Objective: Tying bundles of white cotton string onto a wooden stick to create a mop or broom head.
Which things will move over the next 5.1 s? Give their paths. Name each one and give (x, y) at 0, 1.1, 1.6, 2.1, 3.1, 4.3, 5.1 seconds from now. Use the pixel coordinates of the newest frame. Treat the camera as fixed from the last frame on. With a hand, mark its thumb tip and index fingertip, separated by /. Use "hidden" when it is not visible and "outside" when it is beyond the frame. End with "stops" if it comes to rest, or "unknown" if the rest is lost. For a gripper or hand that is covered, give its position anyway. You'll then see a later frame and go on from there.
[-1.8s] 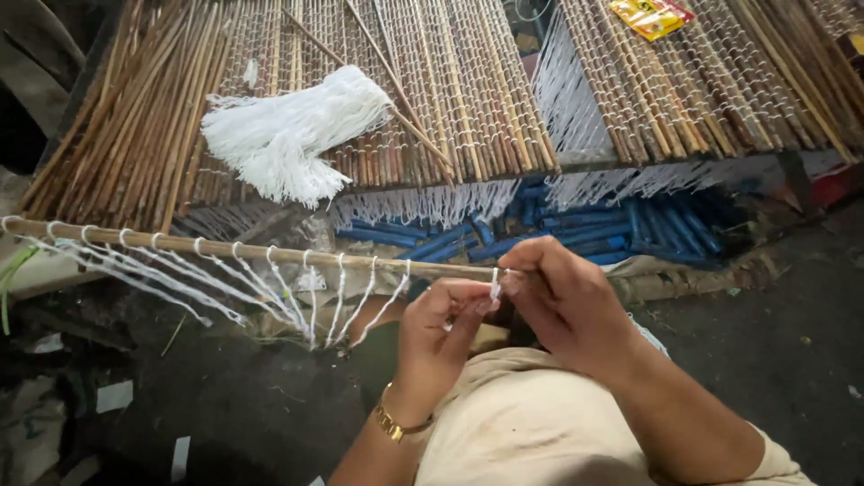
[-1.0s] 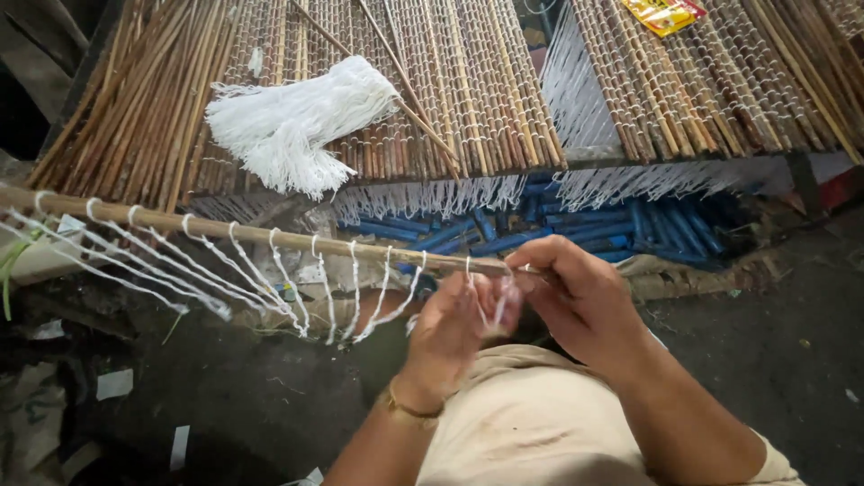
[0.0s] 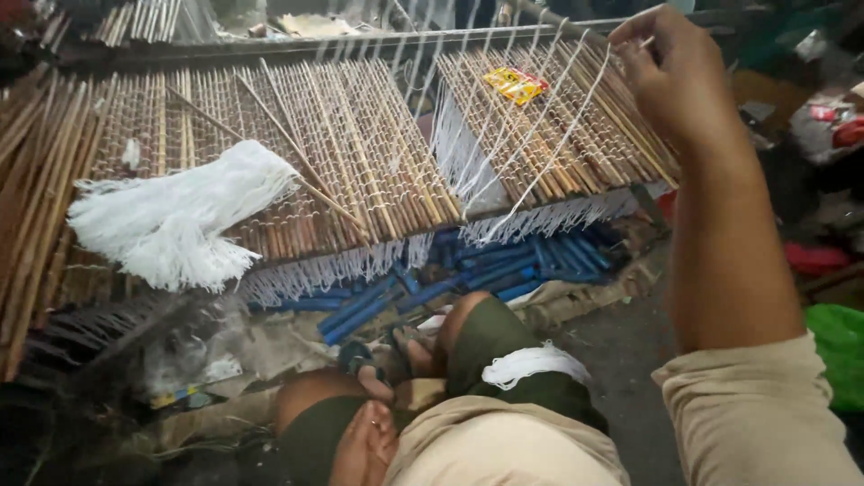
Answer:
wooden stick with hanging white strings: (527, 8) (525, 58) (432, 122) (426, 137) (435, 145) stops
long thin wooden stick: (286, 139) (286, 139) (286, 139) (286, 139) (309, 142) (679, 314) (597, 320)
small bundle of white cotton strings: (536, 364) (536, 364) (536, 364) (536, 364) (536, 364) (511, 372) (485, 349)
left hand: (371, 401)/(386, 412) (371, 403)/(385, 411) (369, 403)/(382, 411) (369, 405)/(383, 416) (371, 402)/(382, 412) (486, 380)/(488, 364) (462, 349)/(458, 333)
right hand: (624, 46)/(619, 41) (566, 128)/(558, 113) (478, 183)/(471, 170) (464, 187)/(448, 184) (375, 198)/(370, 209) (512, 376)/(511, 365) (529, 322)/(519, 331)

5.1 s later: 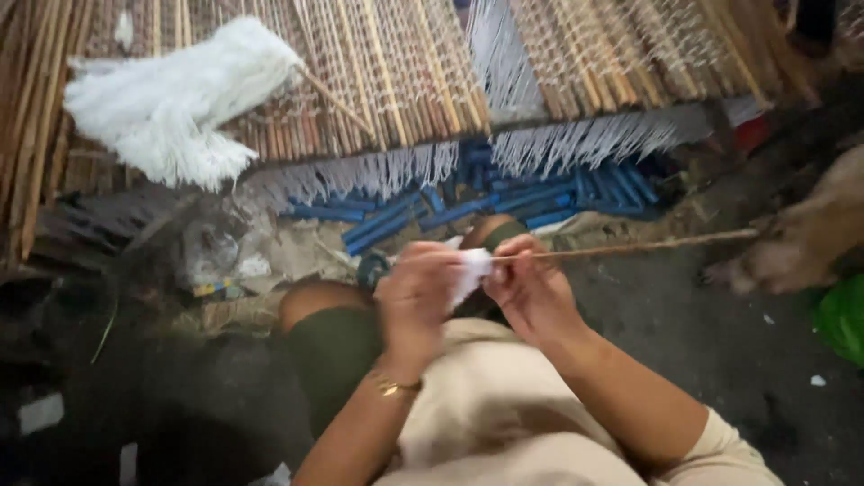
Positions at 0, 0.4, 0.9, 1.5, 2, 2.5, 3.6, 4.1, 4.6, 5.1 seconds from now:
long thin wooden stick: (607, 250) (362, 255) (340, 266) (329, 250) (340, 231) (334, 228) (338, 236) (328, 234) (334, 228) (343, 236)
small bundle of white cotton strings: (468, 270) (289, 272) (522, 294) (406, 272) (371, 290) (357, 287) (357, 289) (361, 284) (367, 282) (351, 297)
left hand: (448, 267)/(445, 250) (294, 265)/(275, 248) (342, 275)/(336, 265) (447, 269)/(446, 256) (391, 251)/(397, 259) (356, 247)/(370, 255) (377, 252)/(383, 263) (418, 258)/(420, 257) (400, 256)/(406, 267) (384, 254)/(395, 264)
right hand: (529, 245)/(517, 254) (631, 260)/(634, 244) (558, 297)/(535, 272) (464, 248)/(448, 229) (461, 242)/(449, 233) (448, 247)/(444, 242) (458, 236)/(452, 246) (449, 245)/(440, 245) (464, 247)/(449, 242) (442, 256)/(443, 247)

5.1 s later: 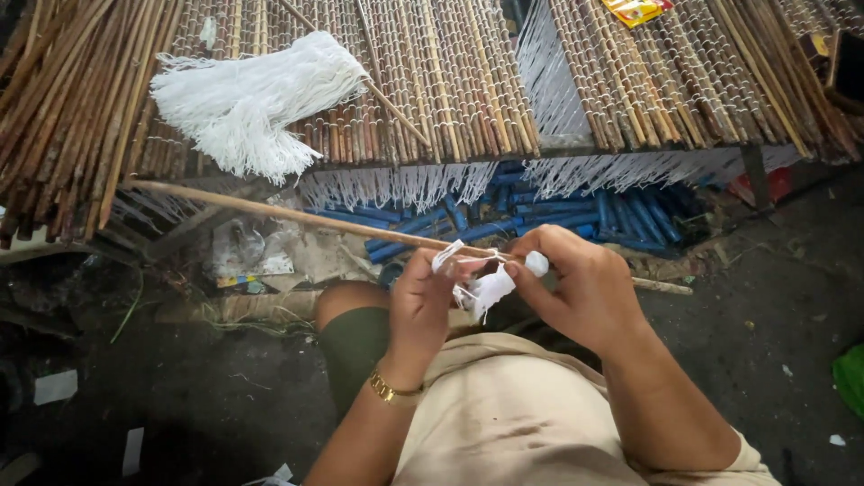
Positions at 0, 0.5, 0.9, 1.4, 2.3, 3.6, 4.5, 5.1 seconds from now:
long thin wooden stick: (412, 240) (448, 242) (442, 237) (454, 229) (449, 215) (527, 86) (357, 233) (350, 212)
small bundle of white cotton strings: (495, 285) (504, 275) (501, 283) (505, 274) (509, 287) (598, 202) (506, 268) (492, 279)
left hand: (457, 260)/(465, 271) (416, 257)/(421, 255) (425, 261)/(421, 259) (383, 233)/(385, 238) (408, 227)/(431, 229) (323, 255)/(344, 266) (489, 266)/(494, 251) (459, 247)/(474, 253)
right hand: (513, 267)/(515, 259) (532, 258)/(543, 254) (532, 258)/(544, 257) (540, 245)/(551, 247) (544, 237)/(553, 235) (659, 126)/(674, 125) (524, 251)/(518, 235) (514, 252)/(527, 249)

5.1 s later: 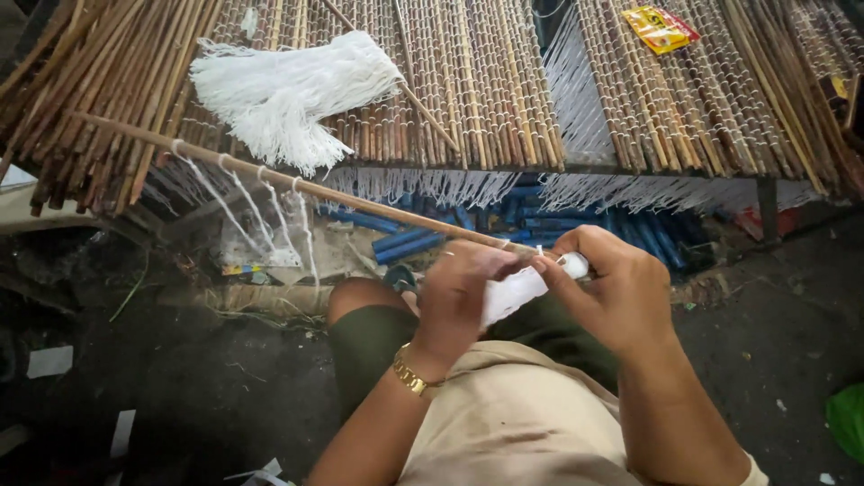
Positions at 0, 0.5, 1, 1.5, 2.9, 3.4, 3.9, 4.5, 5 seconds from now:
long thin wooden stick: (385, 212) (372, 211) (387, 216) (372, 199) (337, 205) (303, 210) (304, 206) (301, 175) (299, 201)
small bundle of white cotton strings: (520, 289) (531, 276) (498, 284) (507, 289) (518, 284) (529, 283) (517, 292) (564, 262) (526, 287)
left hand: (492, 254)/(505, 262) (516, 266)/(522, 265) (445, 243)/(454, 249) (405, 232)/(420, 245) (480, 242)/(496, 225) (498, 268)/(510, 268) (469, 257)/(483, 264) (538, 284)/(538, 276) (506, 254)/(501, 271)
right hand: (544, 264)/(557, 262) (546, 259)/(551, 265) (550, 257)/(530, 245) (536, 257)/(520, 244) (570, 257)/(557, 248) (570, 260)/(557, 265) (547, 265)/(559, 261) (538, 267)/(550, 254) (563, 250)/(550, 257)

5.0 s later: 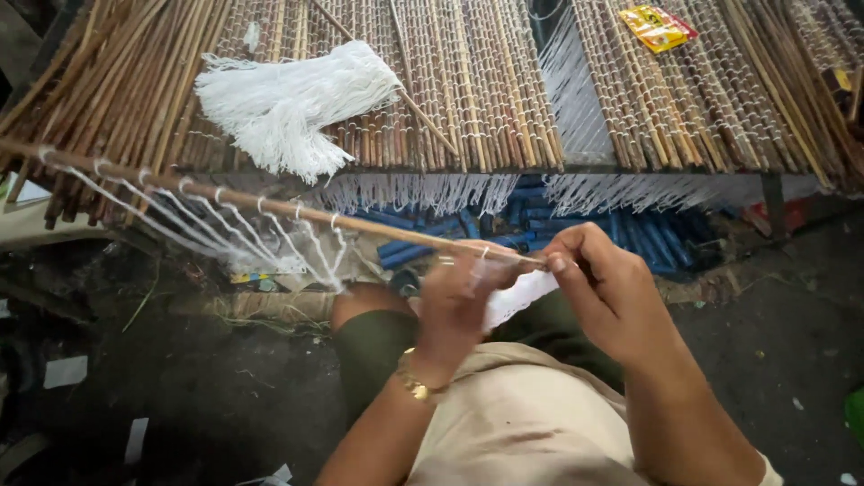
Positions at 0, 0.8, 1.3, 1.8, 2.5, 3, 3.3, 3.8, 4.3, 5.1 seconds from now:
long thin wooden stick: (297, 211) (295, 184) (297, 180) (291, 188) (283, 178) (296, 183) (336, 171) (321, 175) (301, 209) (295, 184)
small bundle of white cotton strings: (524, 290) (522, 288) (533, 285) (524, 291) (524, 296) (509, 283) (532, 274) (547, 261) (529, 290) (538, 282)
left hand: (503, 258)/(499, 275) (502, 261)/(506, 269) (518, 269)/(506, 278) (485, 265)/(489, 261) (448, 246)/(467, 262) (364, 243)/(379, 228) (370, 248)/(396, 270) (501, 285)/(509, 272) (496, 255)/(518, 270) (533, 270)/(530, 270)
right hand: (559, 253)/(547, 260) (559, 267)/(554, 276) (565, 259)/(548, 263) (557, 268)/(553, 266) (554, 263)/(551, 258) (548, 257)/(550, 247) (580, 232)/(583, 223) (595, 223)/(584, 224) (568, 258)/(555, 258) (553, 261)/(551, 253)

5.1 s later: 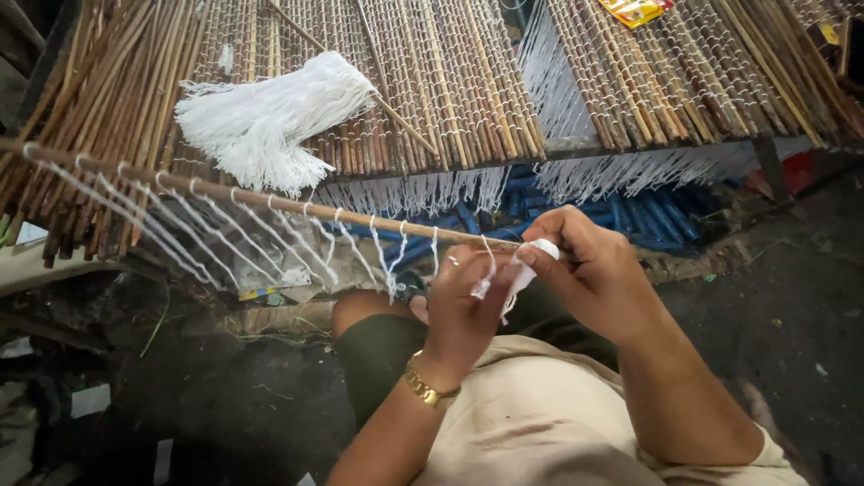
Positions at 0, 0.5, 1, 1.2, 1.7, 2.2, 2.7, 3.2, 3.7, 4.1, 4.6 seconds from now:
long thin wooden stick: (270, 201) (271, 203) (272, 217) (275, 222) (267, 232) (232, 263) (262, 250) (264, 238) (257, 198) (248, 219) (246, 223)
small bundle of white cotton strings: (521, 274) (513, 275) (509, 286) (505, 286) (512, 287) (652, 248) (643, 344) (547, 332) stops
left hand: (517, 262)/(514, 262) (501, 257)/(500, 263) (491, 251)/(499, 261) (474, 252)/(484, 261) (489, 263)/(494, 251) (338, 263)/(358, 255) (386, 262)/(412, 253) (479, 275)/(499, 260) (473, 275)/(473, 266) (443, 266)/(449, 270) (454, 268)/(452, 271)
right hand: (535, 251)/(533, 243) (534, 247)/(531, 243) (523, 256)/(526, 248) (522, 253)/(530, 244) (534, 254)/(513, 244) (789, 247)/(779, 217) (540, 325)/(535, 317) (508, 279)/(477, 250) (528, 265)/(498, 236) (528, 271)/(501, 251) (533, 269)/(502, 249)

